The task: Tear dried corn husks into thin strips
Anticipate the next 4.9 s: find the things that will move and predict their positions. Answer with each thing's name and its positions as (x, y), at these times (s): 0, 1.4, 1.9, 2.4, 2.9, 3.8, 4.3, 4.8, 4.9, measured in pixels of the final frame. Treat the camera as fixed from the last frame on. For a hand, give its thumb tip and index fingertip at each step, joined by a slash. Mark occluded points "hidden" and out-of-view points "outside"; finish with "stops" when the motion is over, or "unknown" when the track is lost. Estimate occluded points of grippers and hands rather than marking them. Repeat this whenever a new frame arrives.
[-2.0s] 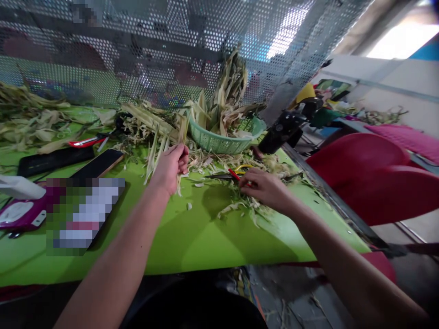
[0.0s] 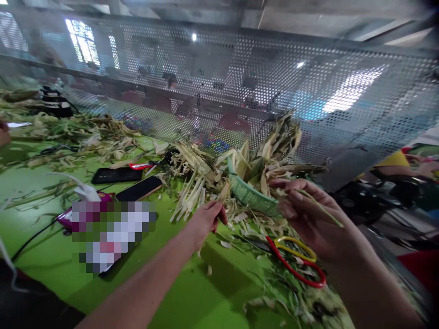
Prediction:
pale dried corn husk bundle: (218, 207) (226, 208) (219, 207) (228, 208) (226, 206) (220, 201) (249, 238) (224, 202) (226, 200)
thin corn husk strip: (302, 195) (239, 213) (241, 211) (238, 213) (248, 217) (230, 224) (252, 213) (235, 214) (234, 216)
left hand: (227, 201)/(225, 215) (232, 207)/(232, 219) (227, 201)/(232, 206) (234, 211)/(232, 222) (224, 210)/(221, 222) (220, 204)/(221, 213) (241, 234)/(241, 243) (225, 200)/(225, 210) (227, 202)/(227, 212)
right hand: (289, 193)/(291, 193) (244, 213)/(241, 215) (248, 212)/(245, 216) (245, 211)/(243, 214) (256, 220)/(254, 222) (242, 229)/(234, 233) (257, 212)/(255, 214) (243, 218)/(237, 218) (243, 220)/(236, 220)

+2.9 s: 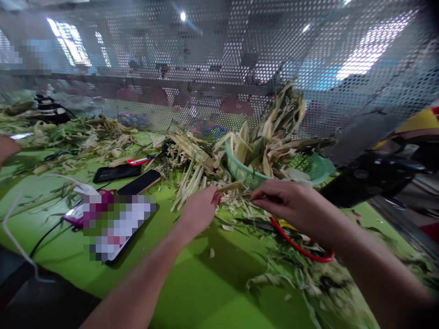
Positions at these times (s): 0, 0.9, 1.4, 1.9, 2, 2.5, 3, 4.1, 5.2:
pale dried corn husk bundle: (223, 190) (216, 185) (248, 218) (219, 186) (221, 184) (232, 198) (224, 180) (224, 179) (238, 189)
thin corn husk strip: (246, 198) (226, 207) (250, 194) (231, 197) (230, 198) (231, 197) (231, 197) (229, 199) hidden
left hand: (221, 194)/(219, 206) (217, 188)/(218, 197) (239, 216)/(240, 224) (220, 184)/(222, 194) (222, 185)/(224, 195) (229, 201)/(230, 205) (224, 185)/(225, 191) (223, 185)/(224, 189) (226, 196)/(231, 192)
right hand: (253, 200)/(252, 202) (239, 211)/(231, 215) (254, 192)/(253, 194) (240, 199)/(235, 201) (240, 202)/(233, 203) (244, 205)/(237, 207) (239, 199)/(234, 199) (235, 203)/(230, 204) (236, 191)/(235, 197)

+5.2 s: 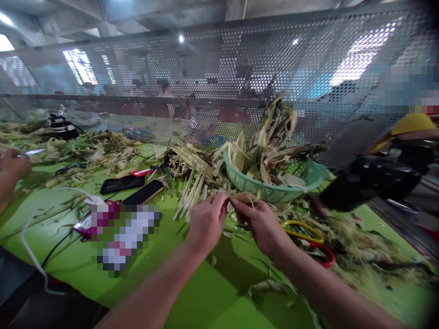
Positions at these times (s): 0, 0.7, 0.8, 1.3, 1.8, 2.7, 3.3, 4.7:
pale dried corn husk bundle: (235, 196) (240, 197) (241, 198) (222, 229) (219, 235) (219, 234) (222, 235) (225, 208)
left hand: (225, 203)/(229, 199) (234, 210)/(236, 200) (231, 211)/(237, 202) (232, 202)/(230, 203) (226, 206)/(227, 205) (231, 207)/(230, 209) (227, 211)/(229, 206) (226, 202)/(229, 202)
right hand: (233, 199)/(232, 204) (237, 200)/(238, 200) (237, 201)/(236, 201) (231, 203)/(240, 214) (236, 208)/(239, 213) (235, 206)/(235, 205) (232, 210)/(225, 202) (233, 206)/(228, 202)

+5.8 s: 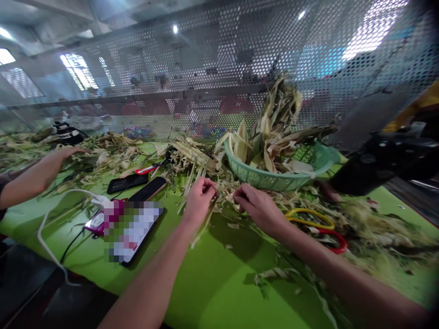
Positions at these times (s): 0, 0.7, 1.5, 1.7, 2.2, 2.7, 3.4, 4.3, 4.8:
pale dried corn husk bundle: (207, 217) (216, 221) (216, 220) (217, 219) (217, 222) (217, 220) (217, 220) (216, 221) (215, 224)
thin corn husk strip: (226, 195) (234, 194) (237, 186) (237, 189) hidden hidden hidden hidden hidden
left hand: (217, 186)/(216, 187) (232, 196)/(230, 195) (229, 192)/(228, 194) (226, 190)/(226, 192) (231, 194)/(230, 195) (232, 196)/(227, 194) (229, 198)/(232, 193) (233, 197)/(231, 198) (238, 201)/(229, 204)
right hand: (236, 196)/(238, 201) (234, 192)/(241, 199) (245, 181)/(248, 179) (245, 186)/(244, 184) (234, 197)/(233, 197) (235, 196)/(236, 199) stops

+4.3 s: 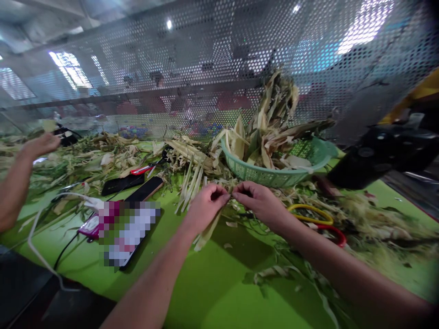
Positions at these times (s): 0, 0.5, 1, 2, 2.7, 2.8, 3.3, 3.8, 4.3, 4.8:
pale dried corn husk bundle: (214, 220) (213, 224) (217, 221) (215, 211) (219, 207) (219, 208) (218, 209) (237, 188) (231, 206) (229, 185)
left hand: (230, 195)/(228, 196) (235, 200)/(227, 202) (228, 195)/(229, 196) (213, 183)/(213, 190) (214, 178)/(211, 186) (215, 179)/(211, 186) (216, 180)/(219, 188) (227, 187)/(229, 188) (237, 195)/(238, 195) (230, 189)/(231, 190)
right hand: (233, 193)/(235, 197) (231, 194)/(234, 198) (232, 192)/(235, 197) (235, 191)/(235, 196) (243, 185)/(245, 195) (240, 187)/(243, 200) (235, 186)/(238, 194) (235, 190)/(239, 195) (235, 190)/(237, 192) (232, 189)/(233, 187)

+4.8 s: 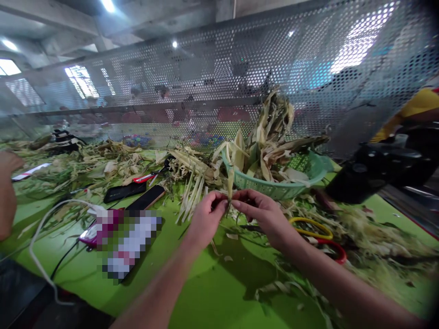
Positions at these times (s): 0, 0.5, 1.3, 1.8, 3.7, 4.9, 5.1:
pale dried corn husk bundle: (229, 196) (231, 197) (223, 203) (215, 206) (206, 204) (209, 200) (210, 201)
red and yellow handled scissors: (307, 235) (307, 235) (307, 235) (307, 235) (261, 260) (247, 247) (249, 250)
left hand: (230, 201)/(231, 201) (229, 205)/(234, 205) (224, 198)/(225, 202) (221, 195)/(221, 199) (207, 188)/(207, 191) (213, 189)/(215, 192) (213, 190)/(215, 193)
right hand: (233, 201)/(234, 199) (236, 196)/(240, 201) (224, 209)/(229, 212) (220, 207)/(227, 211) (267, 259)/(244, 244) (245, 236)/(232, 238) (242, 239)/(232, 235)

